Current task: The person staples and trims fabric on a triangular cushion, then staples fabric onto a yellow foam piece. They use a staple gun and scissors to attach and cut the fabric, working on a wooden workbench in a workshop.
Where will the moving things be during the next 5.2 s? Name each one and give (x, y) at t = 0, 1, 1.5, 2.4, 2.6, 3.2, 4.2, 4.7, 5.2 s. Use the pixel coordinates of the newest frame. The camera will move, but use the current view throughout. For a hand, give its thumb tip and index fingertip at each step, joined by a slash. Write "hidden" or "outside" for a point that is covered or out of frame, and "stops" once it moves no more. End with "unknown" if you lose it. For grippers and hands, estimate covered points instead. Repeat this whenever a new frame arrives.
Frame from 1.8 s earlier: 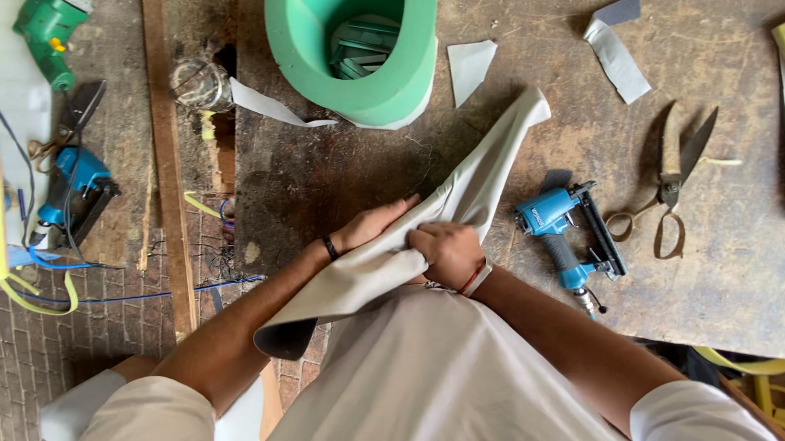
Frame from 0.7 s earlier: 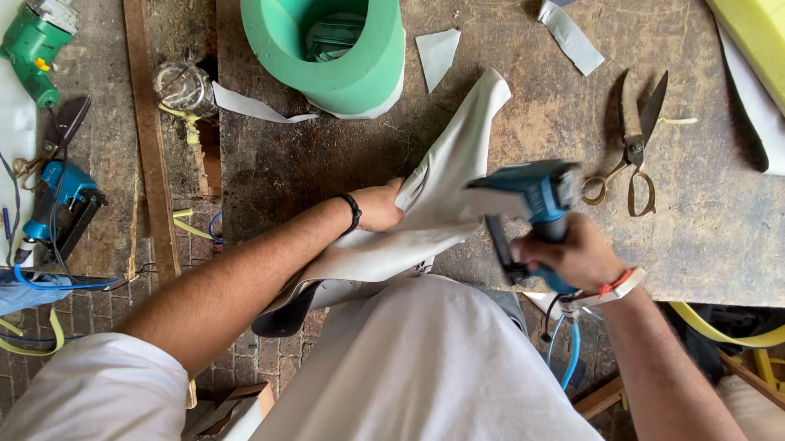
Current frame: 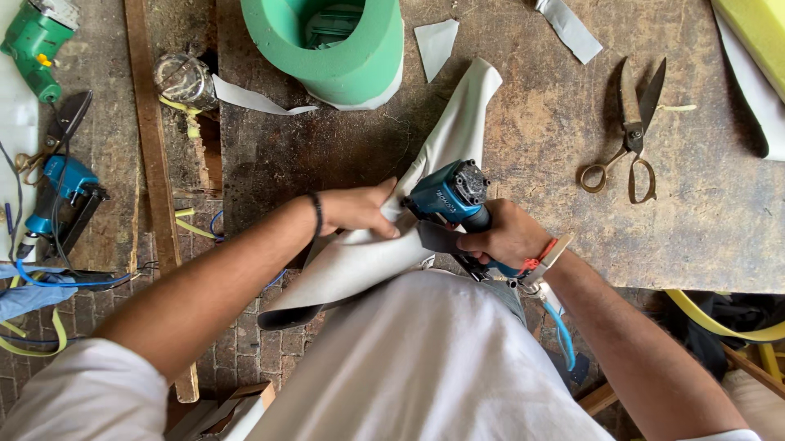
white upholstered triangular cushion: (417, 196) (462, 172) (487, 152) (506, 141) (514, 140) (519, 138) (538, 138) (549, 133) (549, 141)
blue pneumatic staple gun: (454, 208) (708, 212) (734, 216) stops
large brass-handled scissors: (633, 138) (633, 138) (627, 136) (607, 282) (576, 328) (546, 293) (507, 170) (487, 136) (467, 95)
large grey-backed fabric offcut: hidden hidden hidden hidden hidden hidden hidden (552, 105) (540, 92)
left hand: (393, 239)/(400, 188) (446, 233)/(432, 209) (471, 249)/(515, 229) (517, 226)/(532, 219) (533, 219)/(546, 213) (555, 233)/(566, 228) (606, 237)/(608, 235) (626, 210)/(636, 211) (648, 214)/(655, 208)
right hand: (462, 247)/(454, 238) (674, 243)/(696, 203) (613, 168)/(639, 123) (587, 290)/(579, 310) (547, 354)/(564, 363) (526, 315)/(543, 323) (506, 219)/(529, 203) (467, 185)/(495, 172) (443, 129)/(463, 151)

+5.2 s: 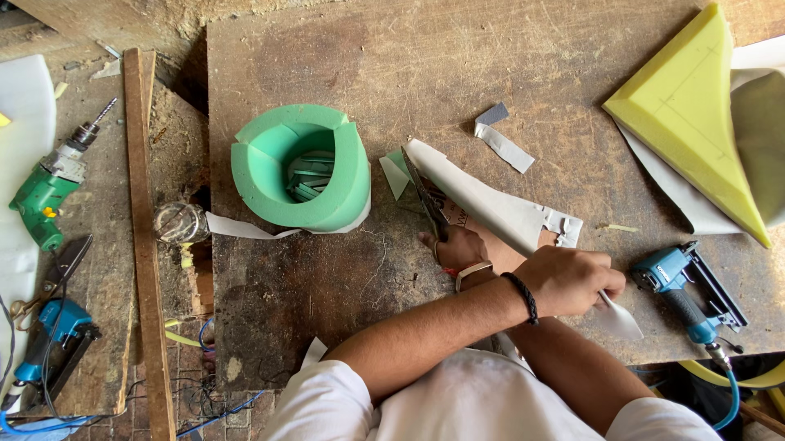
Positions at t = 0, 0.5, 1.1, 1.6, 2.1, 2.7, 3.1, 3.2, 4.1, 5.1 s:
white upholstered triangular cushion: (509, 239) (490, 229) (492, 212) (524, 263) (524, 263) (506, 257) (496, 270) (491, 256) (497, 251) (487, 237)
large brass-handled scissors: (432, 208) (436, 208) (434, 185) (462, 194) (565, 328) (595, 307) (524, 282) (496, 269) (449, 256) (429, 309)
large grey-backed fabric offcut: (491, 206) (503, 205) (556, 124) (630, 168) (447, 157) stops
left hand: (605, 303)/(609, 297) (606, 242)/(607, 245) (626, 190)/(634, 189) (579, 164)/(588, 152) (453, 273)/(450, 270) (455, 319)/(444, 310) (417, 327)/(399, 316) (411, 316)/(404, 313) (408, 299)/(406, 297) (387, 303)/(389, 305)
right hand: (416, 234)/(438, 248) (425, 242)/(446, 256) (421, 215)/(463, 204) (462, 224)/(465, 238) (551, 347)/(553, 367) (591, 341)/(600, 352) (554, 294)/(554, 265) (528, 271)/(518, 239) (472, 234)/(467, 217) (448, 321)/(439, 291)

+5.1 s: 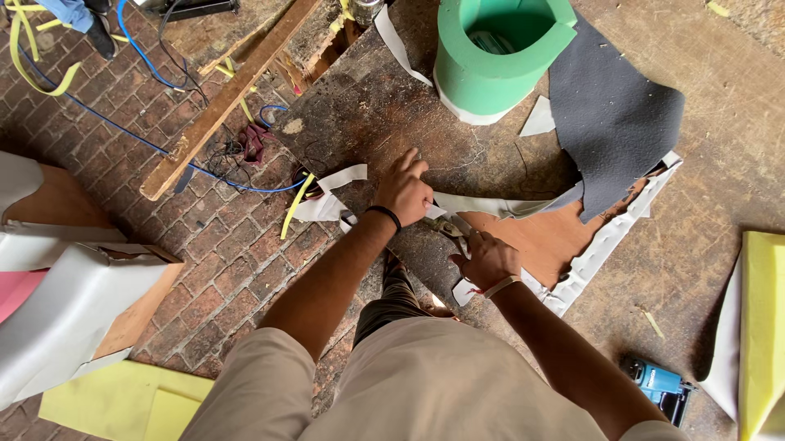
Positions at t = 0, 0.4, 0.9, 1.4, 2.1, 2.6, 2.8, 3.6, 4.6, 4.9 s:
white upholstered triangular cushion: (546, 233) (540, 237) (539, 227) (558, 220) (520, 198) (539, 198) (534, 189) (510, 191) (532, 203) (520, 196)
blue pneumatic staple gun: (657, 390) (657, 390) (657, 390) (657, 390) (657, 390) (657, 390) (657, 390) (643, 400) (485, 218) (523, 265)
large brass-handled scissors: (454, 233) (515, 256) (589, 322) stops
left hand: (424, 204)/(425, 206) (374, 159)/(327, 147) (475, 195)/(471, 178) (480, 203)/(488, 193) (501, 161)/(517, 148) (485, 135)/(498, 135) (482, 120)/(497, 106) (476, 155)/(501, 128) (494, 170)/(522, 140) (483, 171)/(500, 148)
right hand: (452, 259)/(468, 235) (497, 284)/(512, 293) (556, 342)/(558, 343) (479, 235)/(531, 185) (541, 178)/(539, 169) (512, 135)/(476, 156) (494, 135)/(473, 144) (594, 386)/(652, 413) (460, 240)/(476, 244) (490, 274)/(504, 281)

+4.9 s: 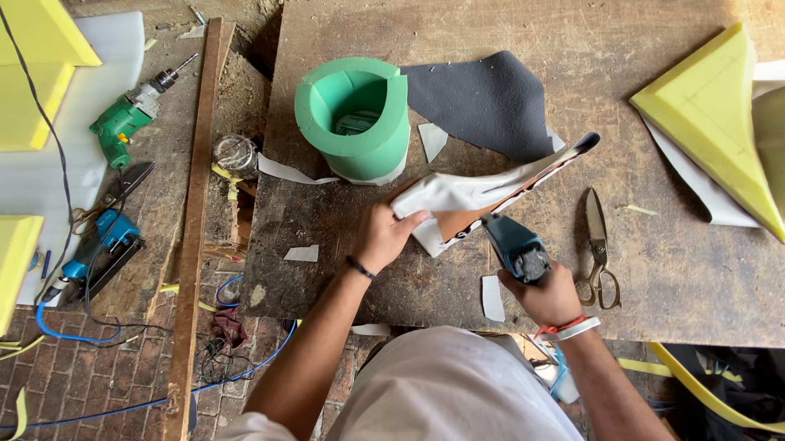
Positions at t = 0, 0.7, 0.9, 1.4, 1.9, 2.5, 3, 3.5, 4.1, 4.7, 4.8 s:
white upholstered triangular cushion: (469, 202) (474, 234) (496, 229) (467, 215) (445, 205) (449, 208) (452, 210) (454, 202) (454, 214) (463, 213) (464, 212)
blue pneumatic staple gun: (518, 251) (522, 264) (529, 258) (529, 258) (529, 258) (529, 258) (518, 258) (446, 243) (508, 245) (531, 258) (531, 258)
left hand: (427, 210)/(425, 185) (449, 314)/(437, 271) (467, 284)/(456, 250) (421, 235)/(416, 201) (377, 203)/(375, 175) (396, 219)/(391, 186) (409, 226)/(400, 190) (406, 226)/(400, 189) (411, 216)/(404, 190) (408, 217)/(420, 196) (409, 219)/(421, 195)
right hand: (501, 277)/(515, 272) (507, 290)/(515, 260) (530, 252)/(485, 273) (469, 238)/(445, 253) (393, 205)/(383, 212) (407, 231)/(406, 247) (509, 283)/(529, 259) (448, 275)/(455, 265) (504, 272)/(516, 245) (431, 202)/(418, 209) (432, 209)/(422, 210)

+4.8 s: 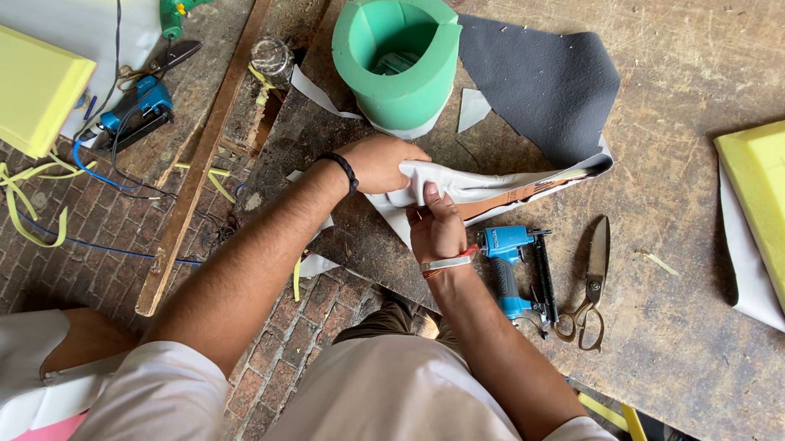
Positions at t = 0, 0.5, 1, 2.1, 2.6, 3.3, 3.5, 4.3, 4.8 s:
white upholstered triangular cushion: (466, 196) (467, 193) (454, 197) (467, 190) (428, 210) (411, 224) (408, 218) (451, 225) (440, 222)
blue pneumatic staple gun: (514, 266) (514, 266) (518, 258) (447, 241) (678, 272) (674, 295) stops
left hand: (407, 183)/(431, 163) (416, 177)/(399, 165) (411, 193)/(406, 173) (403, 193)/(403, 176) (351, 264)/(375, 247) (344, 278)/(331, 272) (330, 266)/(311, 246) (410, 252)/(398, 239) (413, 246)/(416, 228)
right hand: (435, 182)/(426, 179) (407, 186)/(406, 189) (498, 284)/(531, 263) (440, 266)/(444, 269) (642, 290)/(683, 275) (488, 252)/(497, 207) (492, 263)/(503, 224) (456, 301)/(454, 299) (481, 278)/(483, 274)

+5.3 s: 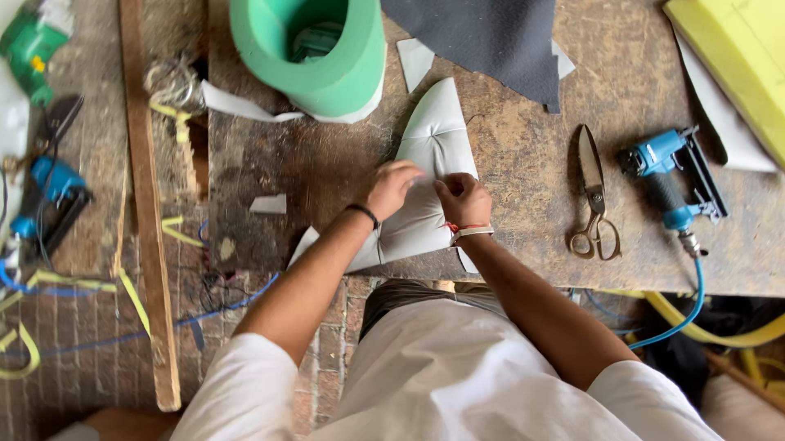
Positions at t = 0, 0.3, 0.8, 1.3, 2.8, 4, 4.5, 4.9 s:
white upholstered triangular cushion: (417, 202) (411, 197) (410, 203) (410, 203) (416, 193) (449, 196) (581, 174) (527, 186)
left hand: (414, 180)/(426, 173) (435, 161)/(448, 161) (434, 161)/(434, 159) (435, 139)/(436, 145) (349, 287)/(323, 264) (389, 282)/(403, 287) (557, 211)/(527, 163) (477, 246)/(465, 232)
right hand: (436, 184)/(448, 180) (438, 180)/(446, 183) (437, 188)/(440, 186) (444, 205)/(450, 207) (457, 214)/(459, 201) (470, 271)/(462, 229) (552, 197)/(550, 178) (505, 208)/(479, 181)

